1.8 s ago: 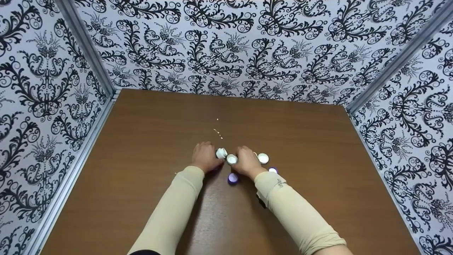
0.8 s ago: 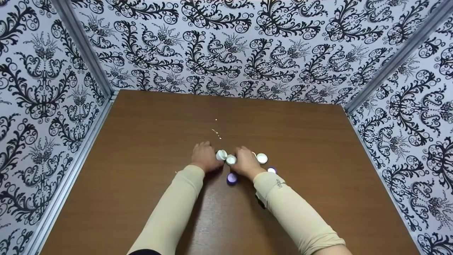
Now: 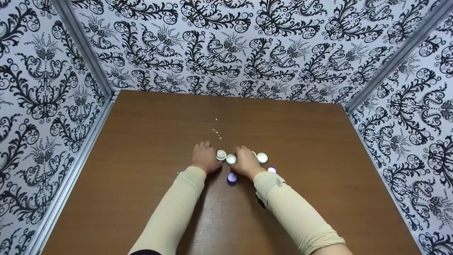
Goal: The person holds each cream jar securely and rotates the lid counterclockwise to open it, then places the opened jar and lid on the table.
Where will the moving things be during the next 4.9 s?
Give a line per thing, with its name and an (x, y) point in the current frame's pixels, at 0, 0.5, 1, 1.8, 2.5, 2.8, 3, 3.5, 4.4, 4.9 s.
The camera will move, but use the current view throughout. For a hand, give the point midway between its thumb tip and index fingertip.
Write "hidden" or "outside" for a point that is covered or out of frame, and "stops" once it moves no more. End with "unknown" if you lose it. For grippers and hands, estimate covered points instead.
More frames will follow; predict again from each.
left hand: (218, 161) (218, 161) (213, 169) stops
right hand: (236, 163) (235, 163) (235, 163) (234, 163) (234, 163) (234, 163) (235, 164) (234, 159) (218, 161) (216, 163)

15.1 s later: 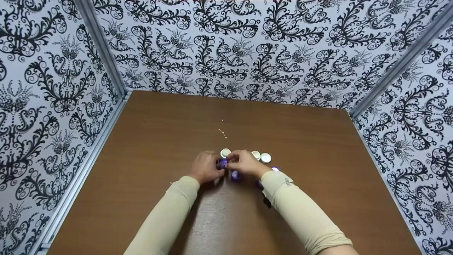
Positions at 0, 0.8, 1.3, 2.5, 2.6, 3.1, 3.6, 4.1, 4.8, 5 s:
purple jar lid: (224, 163) (224, 162) (225, 163) (225, 164) (225, 164) (225, 164) (226, 163) (231, 163) stops

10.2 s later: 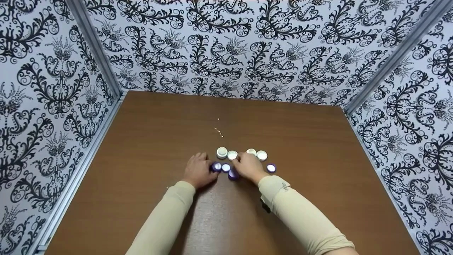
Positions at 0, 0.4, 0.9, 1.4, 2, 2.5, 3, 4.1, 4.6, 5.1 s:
left hand: (217, 171) (216, 171) (214, 172) (222, 172) (231, 179) (234, 178) (234, 178) (232, 176) stops

